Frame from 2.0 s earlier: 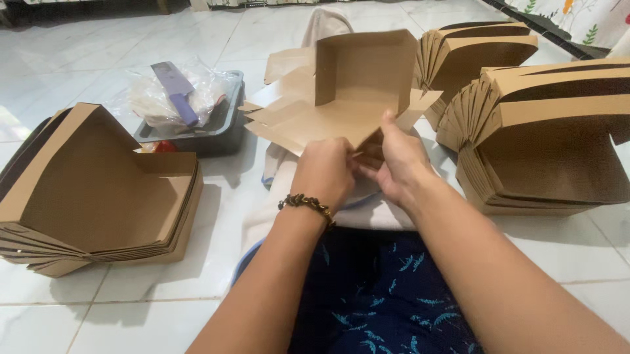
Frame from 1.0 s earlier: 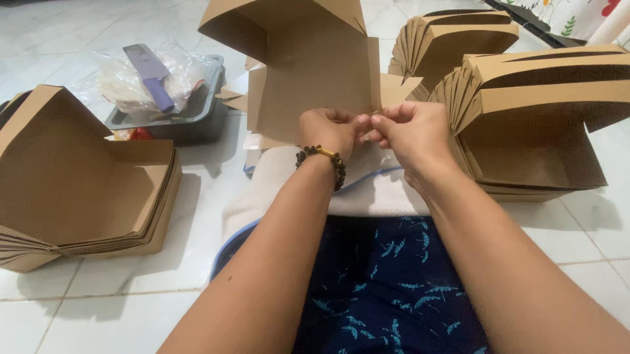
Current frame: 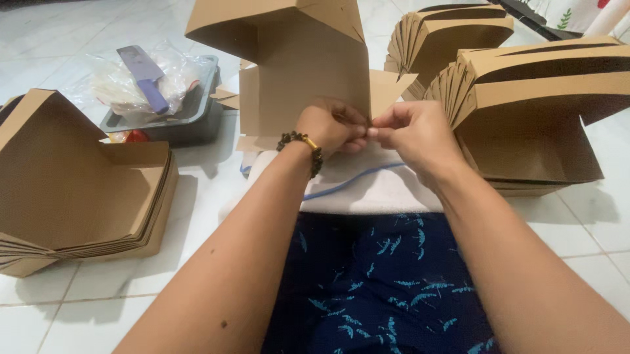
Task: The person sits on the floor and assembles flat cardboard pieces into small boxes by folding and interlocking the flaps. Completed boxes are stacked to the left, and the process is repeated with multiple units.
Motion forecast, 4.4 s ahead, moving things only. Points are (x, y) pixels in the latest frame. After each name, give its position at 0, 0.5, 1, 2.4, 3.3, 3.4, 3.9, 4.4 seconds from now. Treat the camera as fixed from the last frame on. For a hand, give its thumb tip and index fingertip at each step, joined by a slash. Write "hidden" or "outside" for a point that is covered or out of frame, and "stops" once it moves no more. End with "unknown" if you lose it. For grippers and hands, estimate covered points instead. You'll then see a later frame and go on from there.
brown cardboard box with lid: (300, 63) (292, 80) (304, 105) (249, 77) (214, 86) (207, 86) (202, 103) (186, 114)
left hand: (363, 129)/(365, 124) (373, 130)/(372, 129) (336, 154)/(343, 147) (330, 96)/(319, 82) (297, 106)/(300, 94) (297, 107)/(297, 96) (208, 84)/(199, 78) (187, 90)/(179, 91)
right hand: (370, 132)/(372, 129) (370, 129)/(374, 116) (366, 139)/(370, 112) (348, 115)/(342, 108) (322, 114)/(317, 109) (324, 109)/(321, 103) (220, 76)/(224, 75) (185, 78)/(195, 79)

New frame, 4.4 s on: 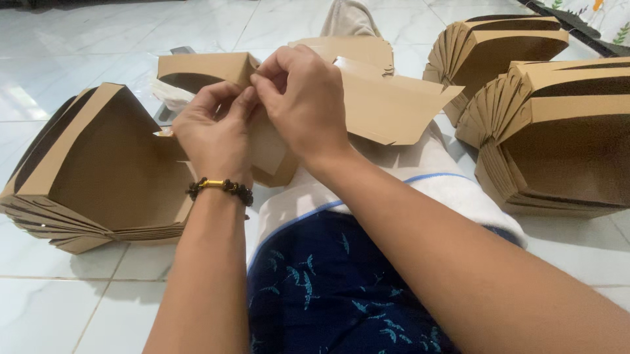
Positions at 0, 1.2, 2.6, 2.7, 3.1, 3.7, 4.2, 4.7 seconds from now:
brown cardboard box with lid: (251, 110) (307, 73) (315, 113) (315, 113) (326, 123) (378, 171) (384, 163) (379, 170)
left hand: (252, 88)/(245, 88) (391, 79)/(387, 80) (419, 59)/(403, 66) (414, 70)/(407, 71) (402, 76)/(380, 82) (299, 111)/(305, 93) (324, 87)/(320, 106) (321, 71)/(322, 104)
right hand: (256, 76)/(264, 78) (397, 93)/(403, 89) (387, 105)/(391, 103) (385, 114)/(389, 108) (380, 133)/(383, 147) (426, 126)/(427, 102) (438, 79)/(420, 86) (417, 108)/(434, 110)

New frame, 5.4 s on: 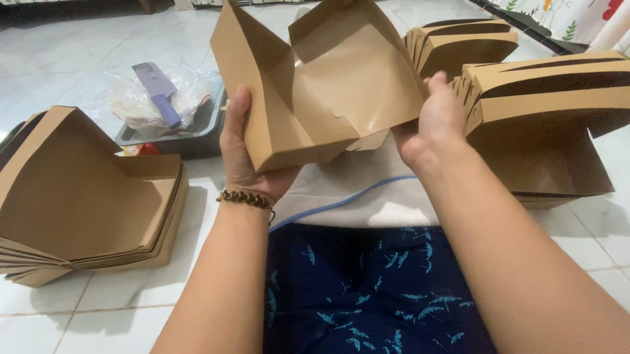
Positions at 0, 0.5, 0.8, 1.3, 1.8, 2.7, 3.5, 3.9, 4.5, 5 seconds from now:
brown cardboard box with lid: (315, 88) (265, 87) (237, 111) (203, 107) (192, 106) (279, 140) (210, 126) (12, 118) outside (26, 168)
left hand: (237, 87)/(280, 71) (183, 99)/(236, 87) (155, 120)/(197, 90) (133, 134)/(166, 94) (158, 122)/(189, 101) (256, 111)/(262, 104) (206, 134)/(191, 128) (38, 154)/outside (97, 191)/(11, 165) (161, 212)/(149, 200)
right hand: (445, 72)/(424, 77) (394, 77)/(377, 76) (378, 103)/(365, 104) (276, 123)/(292, 100) (289, 116)/(293, 119) (346, 103)/(330, 96) (287, 94)/(275, 94) (158, 193)/(126, 143) (163, 210)/(152, 197) (183, 197)/(167, 160)

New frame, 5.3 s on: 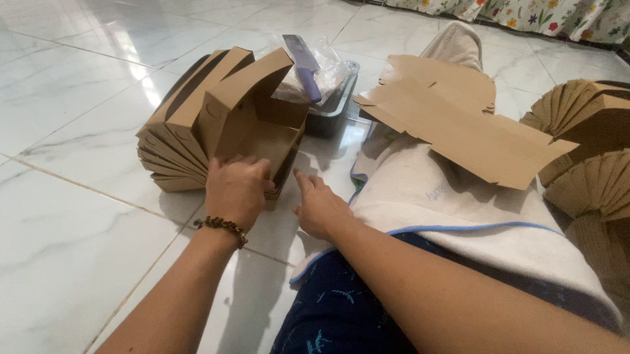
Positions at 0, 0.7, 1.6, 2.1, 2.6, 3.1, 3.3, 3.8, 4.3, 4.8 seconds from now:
brown cardboard box with lid: (254, 123) (255, 121) (321, 152) stops
brown cardboard box blank: (461, 130) (461, 130) (461, 130) (515, 115) (608, 144) (617, 156) (627, 163) (623, 198) (603, 199) (587, 198)
left hand: (269, 178)/(264, 180) (276, 180)/(275, 178) (355, 167)/(344, 135) (414, 175)/(401, 147) (456, 200)/(453, 176) (473, 196)/(465, 176) (496, 192)/(494, 183) (466, 203)/(480, 206) (538, 251)/(523, 231) (522, 248)/(498, 241)
right hand: (296, 210)/(299, 169) (299, 218)/(295, 198) (417, 161)/(416, 125) (449, 182)/(442, 162) (492, 201)/(489, 184) (506, 194)/(495, 183) (527, 200)/(516, 191) (620, 221)/(615, 213) (584, 236)/(590, 210) (581, 241)/(588, 214)

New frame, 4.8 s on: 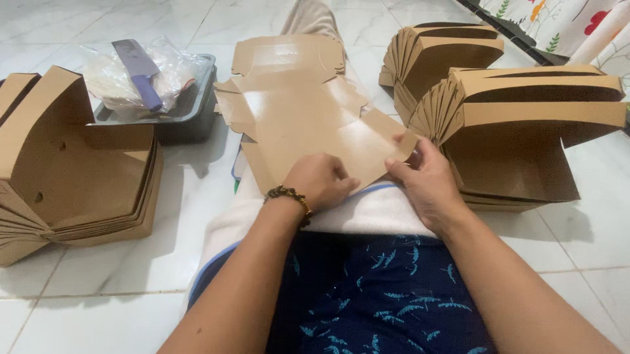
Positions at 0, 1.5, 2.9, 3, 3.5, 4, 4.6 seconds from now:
brown cardboard box blank: (307, 130) (301, 133) (292, 134) (289, 133) (275, 91) (256, 135) (262, 141)
brown cardboard box blank: hidden hidden (371, 171) (367, 158) (331, 129) (299, 102) (299, 102)
left hand: (355, 182)/(341, 182) (370, 144)/(370, 149) (349, 166)/(360, 147) (335, 142)/(351, 117) (282, 132)/(306, 112) (197, 195)/(214, 196) (329, 154)/(336, 139)
right hand: (390, 160)/(394, 136) (390, 155)/(388, 122) (387, 177)/(368, 134) (388, 172)/(387, 135) (393, 133)/(396, 114) (360, 111)/(359, 121) (335, 146)/(337, 142)

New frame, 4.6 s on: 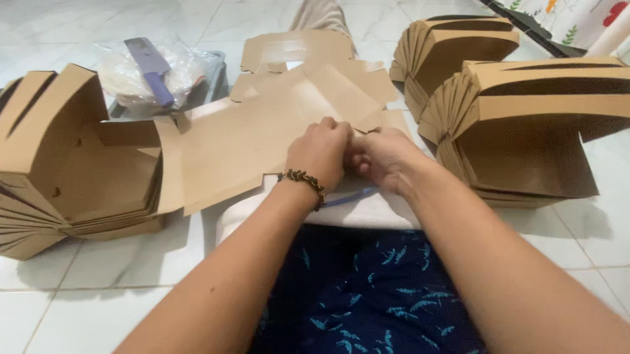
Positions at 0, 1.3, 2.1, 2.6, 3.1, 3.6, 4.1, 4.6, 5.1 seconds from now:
brown cardboard box blank: (276, 138) (278, 142) (278, 142) (277, 135) (277, 144) (277, 144) (304, 129) (300, 131) (311, 109)
left hand: (342, 151)/(349, 136) (330, 128)/(327, 122) (335, 125)/(334, 121) (328, 121)/(326, 120) (332, 128)/(330, 128) (338, 126)/(332, 123) (328, 90)/(331, 93) (333, 86)/(329, 78) (330, 107)/(328, 101)
right hand: (348, 143)/(350, 139) (347, 131)/(358, 102) (354, 124)/(375, 105) (352, 124)/(374, 112) (346, 130)/(354, 135) (356, 133)/(352, 129) (342, 127)/(355, 111) (322, 150)/(328, 142) (339, 114)/(353, 110)

